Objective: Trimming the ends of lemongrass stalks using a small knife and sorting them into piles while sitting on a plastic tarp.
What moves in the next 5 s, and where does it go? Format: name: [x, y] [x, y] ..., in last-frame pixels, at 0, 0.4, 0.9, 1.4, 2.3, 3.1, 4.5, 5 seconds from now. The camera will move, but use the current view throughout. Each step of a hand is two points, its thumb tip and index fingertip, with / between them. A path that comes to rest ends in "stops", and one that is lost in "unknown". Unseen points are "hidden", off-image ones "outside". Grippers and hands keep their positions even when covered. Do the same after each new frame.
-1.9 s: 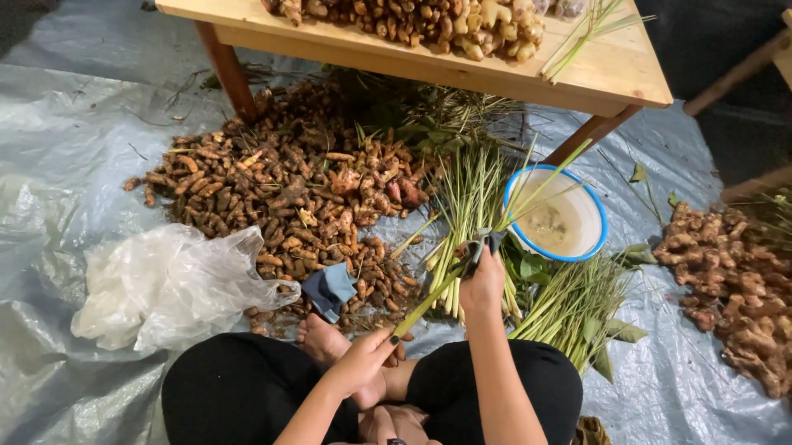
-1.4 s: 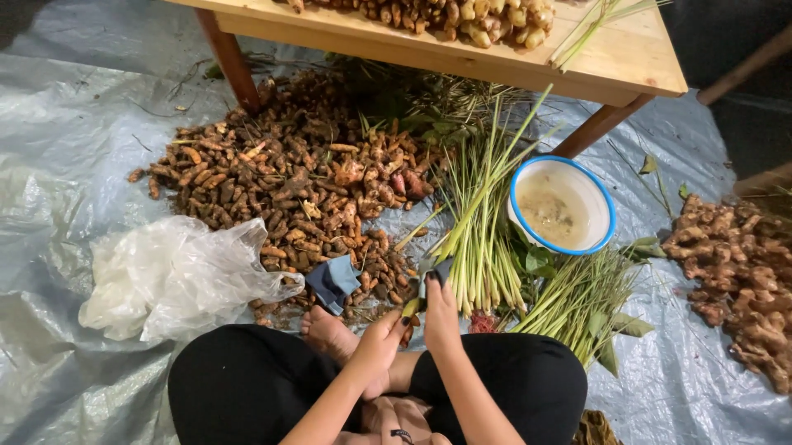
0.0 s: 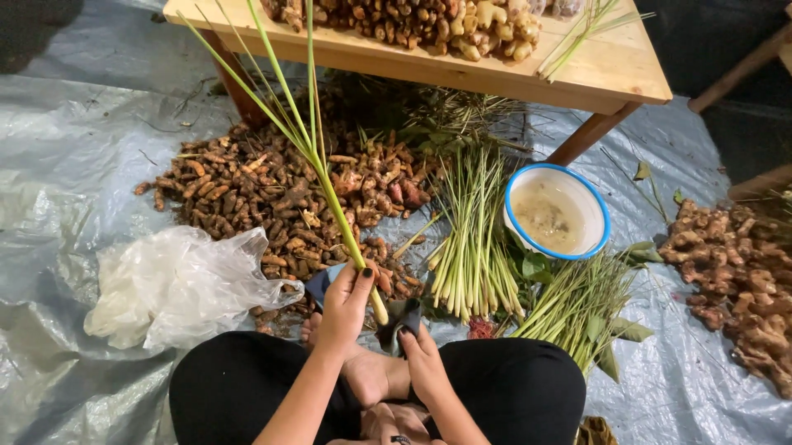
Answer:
thick lemongrass stalk: [325, 183] [368, 184] [380, 169] [466, 218] [448, 289] [441, 272] [445, 211] [333, 228]
dark grey wiping cloth: [400, 324] [403, 324] [420, 310] [422, 298] [489, 257] [489, 282] [408, 313] [368, 343]
left hand: [370, 272]/[380, 274] [395, 294]/[409, 278] [375, 295]/[389, 289] [400, 318]/[410, 326] [345, 371]/[343, 391] [355, 356]/[359, 375] [382, 356]/[389, 359] [363, 309]/[371, 319]
right hand: [403, 335]/[394, 322] [396, 334]/[391, 323] [428, 313]/[414, 306] [421, 298]/[412, 296] [495, 246]/[491, 241] [500, 275]/[490, 264] [402, 321]/[396, 309] [369, 355]/[360, 348]

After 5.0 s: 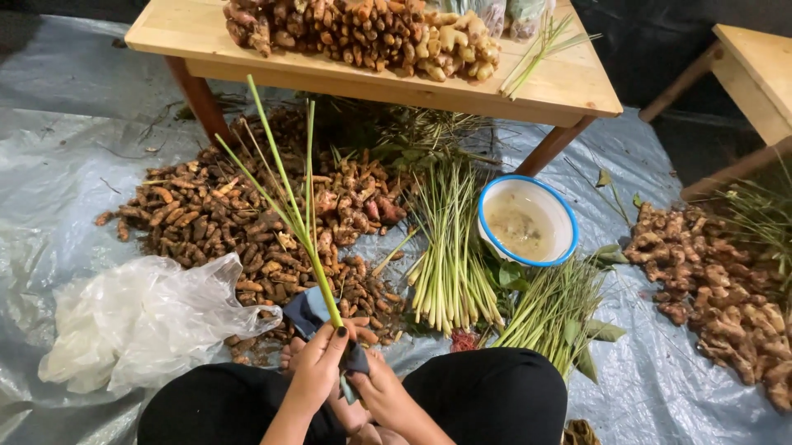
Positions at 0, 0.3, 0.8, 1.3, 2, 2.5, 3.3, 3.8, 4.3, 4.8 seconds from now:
thick lemongrass stalk: [311, 251] [275, 242] [270, 246] [311, 217] [341, 219] [407, 202] [546, 52] [525, 53] [534, 60] [534, 60]
dark grey wiping cloth: [353, 365] [352, 369] [363, 368] [374, 356] [404, 338] [409, 343] [500, 141] [496, 106] [483, 157] [485, 280]
left hand: [346, 330]/[354, 340] [324, 319]/[338, 325] [322, 316]/[338, 315] [360, 335]/[372, 331] [387, 327]/[390, 316] [404, 319]/[401, 307] unknown
right hand: [355, 377]/[346, 370] [357, 387]/[339, 368] [370, 385]/[362, 381] [371, 367]/[362, 360] [402, 348]/[397, 345] [396, 353]/[402, 328] [503, 120]/[499, 129] [503, 81]/[502, 96] [483, 139]/[480, 147] [490, 274]/[487, 268]

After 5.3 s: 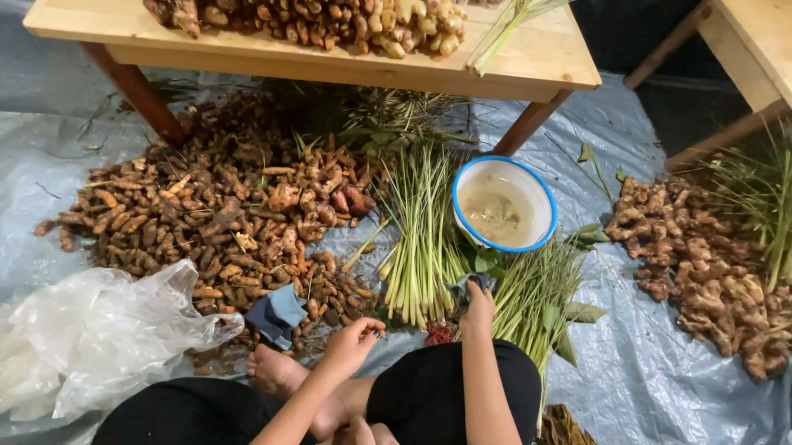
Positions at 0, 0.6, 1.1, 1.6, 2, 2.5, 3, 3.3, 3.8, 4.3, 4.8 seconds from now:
slender lemongrass stalk: hidden hidden hidden [415, 229] [432, 229] [424, 253] [404, 293] [386, 297] [327, 295] [389, 258] [414, 258]
dark grey wiping cloth: [469, 289] [432, 291] [431, 287] [443, 289] [417, 280] [397, 297] [414, 280] [406, 273] [478, 258] [373, 284] [400, 283]
left hand: [374, 336]/[381, 326] [408, 307]/[415, 291] [417, 295]/[414, 294] [393, 281]/[398, 291] [394, 296]/[399, 313] [376, 331]/[382, 333] [343, 364]/[345, 378] [317, 372]/[318, 390] [261, 387]/[267, 398] [336, 342]/[346, 352] [355, 359]/[365, 363]
right hand: [474, 281]/[471, 279] [432, 293]/[441, 291] [427, 286]/[431, 287] [448, 282]/[453, 280] [432, 281]/[427, 272] [401, 292]/[393, 292] [420, 266]/[411, 267] [419, 257]/[412, 258] [491, 255]/[485, 250] [386, 276]/[372, 275] [408, 278]/[396, 275]

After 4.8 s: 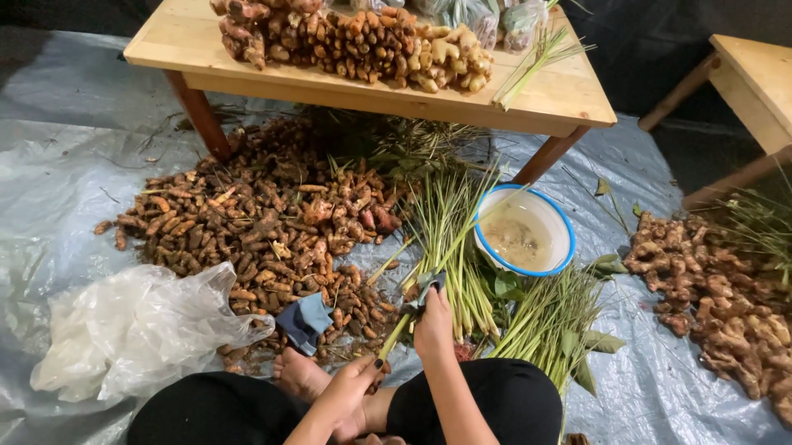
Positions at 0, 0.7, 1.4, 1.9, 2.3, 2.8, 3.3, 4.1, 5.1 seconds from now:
slender lemongrass stalk: [438, 271] [352, 247] [339, 240] [319, 237] [310, 240] [301, 245] [319, 238] [345, 253] [378, 276]
dark grey wiping cloth: [424, 293] [374, 347] [374, 357] [392, 355] [384, 354] [367, 375] [379, 373] [381, 365] [371, 370]
left hand: [378, 366]/[387, 371] [371, 321]/[378, 320] [361, 303]/[371, 306] [366, 311]/[374, 311] [358, 315]/[366, 317] [342, 310]/[345, 308] [360, 330]/[367, 309] [366, 333]/[373, 314] [372, 340]/[382, 342]
right hand: [433, 288]/[421, 285] [378, 349]/[367, 342] [379, 367]/[367, 353] [396, 344]/[391, 352] [389, 356]/[382, 352] [371, 389]/[360, 376] [381, 376]/[376, 381] [382, 373]/[367, 373] [372, 377]/[363, 358]

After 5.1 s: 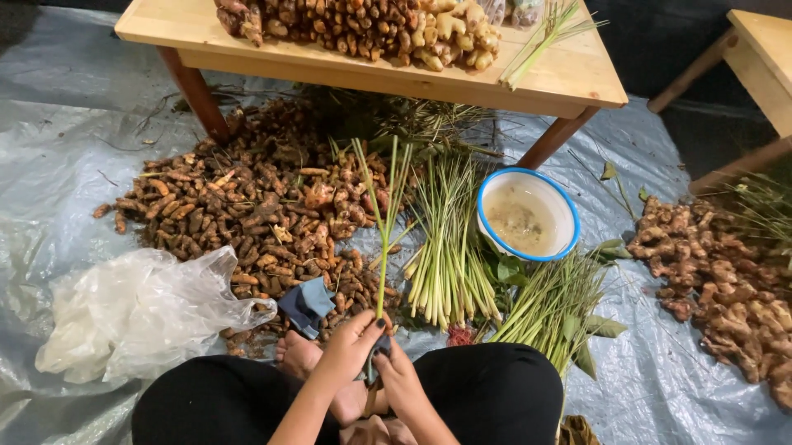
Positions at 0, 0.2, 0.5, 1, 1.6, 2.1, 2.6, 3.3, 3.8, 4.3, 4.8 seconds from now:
slender lemongrass stalk: [384, 260] [424, 265] [450, 272] [440, 294] [405, 309] [380, 326] [421, 290] [424, 283] [376, 241] [278, 255] [251, 255]
dark grey wiping cloth: [377, 354] [402, 326] [411, 321] [430, 305] [453, 277] [529, 276] [394, 320] [411, 307] [370, 339] [344, 370] [342, 374]
left hand: [379, 324]/[388, 325] [370, 331]/[378, 309] [385, 354]/[392, 347] [361, 374]/[368, 373] [308, 380]/[313, 399] [291, 386]/[294, 405] [356, 365]/[365, 377] [371, 383]/[375, 390] [344, 341]/[353, 327] [328, 330]/[338, 331] [301, 315]/[312, 318]
right hand: [378, 360]/[369, 341] [404, 336]/[393, 326] [411, 327]/[401, 317] [438, 300]/[428, 293] [467, 264]/[461, 259] [542, 273]/[541, 265] [405, 328]/[394, 319] [414, 309]/[402, 305] [373, 349]/[364, 333] [349, 375]/[339, 371] [347, 386]/[339, 382]

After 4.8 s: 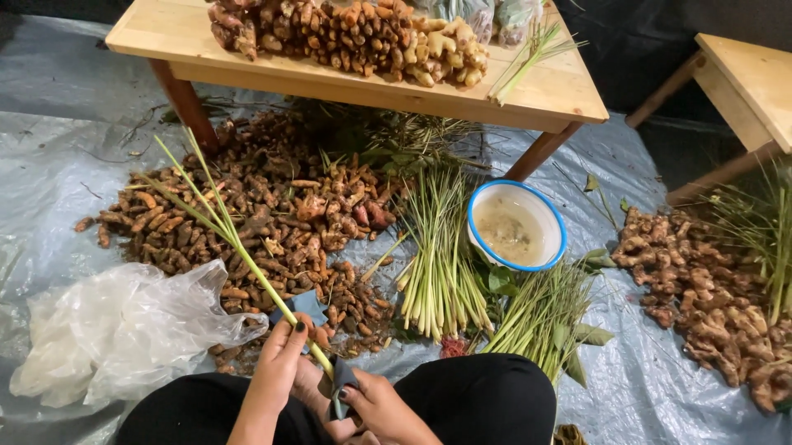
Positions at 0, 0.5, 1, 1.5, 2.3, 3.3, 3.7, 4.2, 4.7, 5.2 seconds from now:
slender lemongrass stalk: [252, 265] [283, 241] [324, 247] [384, 224] [523, 151] [524, 78] stops
dark grey wiping cloth: [342, 383] [359, 364] [375, 359] [393, 354] [475, 267] [511, 108] [517, 122] [476, 248] [480, 303] [475, 304]
left hand: [301, 324]/[313, 328] [341, 333]/[353, 333] [375, 332]/[384, 337] [390, 324]/[397, 321] [396, 302]/[406, 284] [362, 316]/[368, 317] [355, 326]/[363, 310] [359, 335]/[370, 321] [401, 332]/[410, 327] [441, 302]/[426, 300]
right hand: [348, 395]/[339, 392] [362, 367]/[348, 359] [386, 341]/[369, 347] [391, 369]/[376, 336] [472, 257]/[469, 249] [505, 112]/[516, 100] [512, 119]/[519, 125] [488, 245]/[479, 240] [491, 300]/[489, 302] [486, 298]/[482, 301]

